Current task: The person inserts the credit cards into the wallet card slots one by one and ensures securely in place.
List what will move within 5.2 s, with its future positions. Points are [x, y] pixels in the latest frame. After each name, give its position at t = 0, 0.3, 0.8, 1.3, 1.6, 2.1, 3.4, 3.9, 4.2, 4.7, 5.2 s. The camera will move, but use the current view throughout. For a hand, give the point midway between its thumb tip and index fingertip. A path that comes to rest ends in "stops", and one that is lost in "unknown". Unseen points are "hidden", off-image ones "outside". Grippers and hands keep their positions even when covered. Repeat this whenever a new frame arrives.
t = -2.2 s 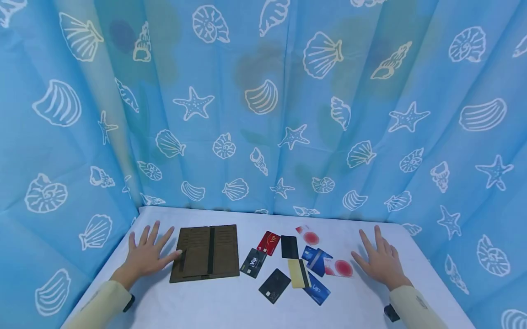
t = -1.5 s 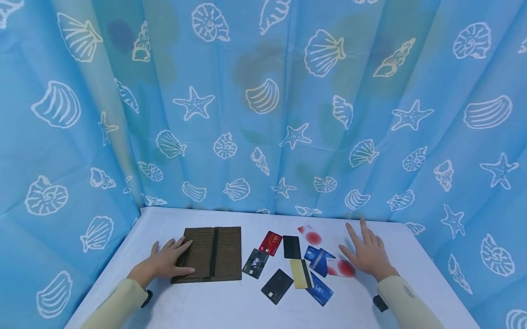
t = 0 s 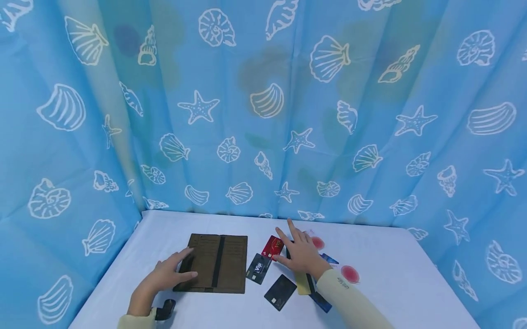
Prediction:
dark gray VIP card: [259, 269] [259, 269] [259, 269] [257, 268] [256, 268] [257, 269] [253, 237] [243, 237] [234, 237] [224, 242] [216, 243]

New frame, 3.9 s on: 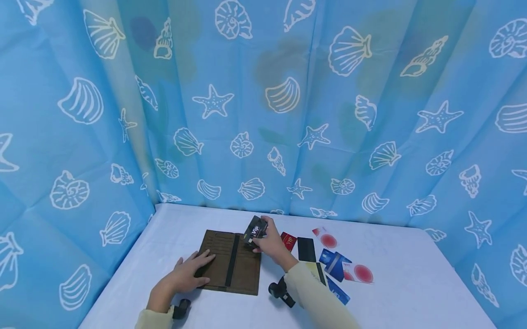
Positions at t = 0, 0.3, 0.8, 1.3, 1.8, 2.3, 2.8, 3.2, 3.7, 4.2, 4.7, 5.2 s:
dark gray VIP card: [254, 233] [246, 233] [236, 238] [228, 238] [226, 240] [226, 239] [225, 241] [224, 242] [223, 244] [222, 245] stops
right hand: [261, 225] [254, 226] [244, 230] [236, 229] [236, 232] [236, 231] [235, 231] [233, 233] [232, 236] [232, 239] stops

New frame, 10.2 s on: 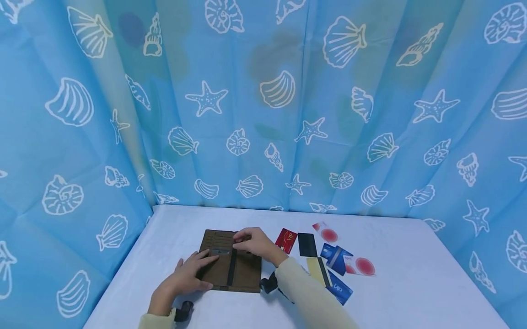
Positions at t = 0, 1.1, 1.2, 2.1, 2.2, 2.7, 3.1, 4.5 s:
right hand: [239, 238] [282, 226] [284, 226] [288, 231] [288, 231] [288, 234] [288, 235] [281, 231]

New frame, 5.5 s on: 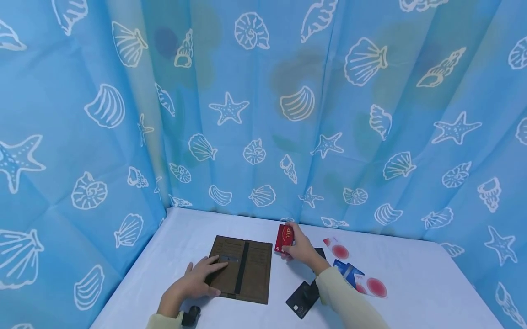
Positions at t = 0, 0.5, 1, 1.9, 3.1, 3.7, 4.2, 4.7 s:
red VIP card: [284, 239] [281, 237] [277, 232] [258, 237] [238, 243] [235, 244] stops
right hand: [287, 233] [284, 230] [280, 226] [264, 229] [243, 234] stops

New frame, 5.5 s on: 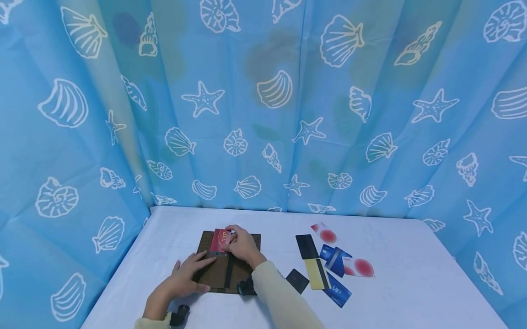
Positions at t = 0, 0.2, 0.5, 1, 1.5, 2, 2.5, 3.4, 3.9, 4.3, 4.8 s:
right hand: [230, 235] [229, 235] [228, 239] [229, 242] [229, 244] [228, 245] [228, 246] [228, 245] [227, 247] [228, 245] [239, 236]

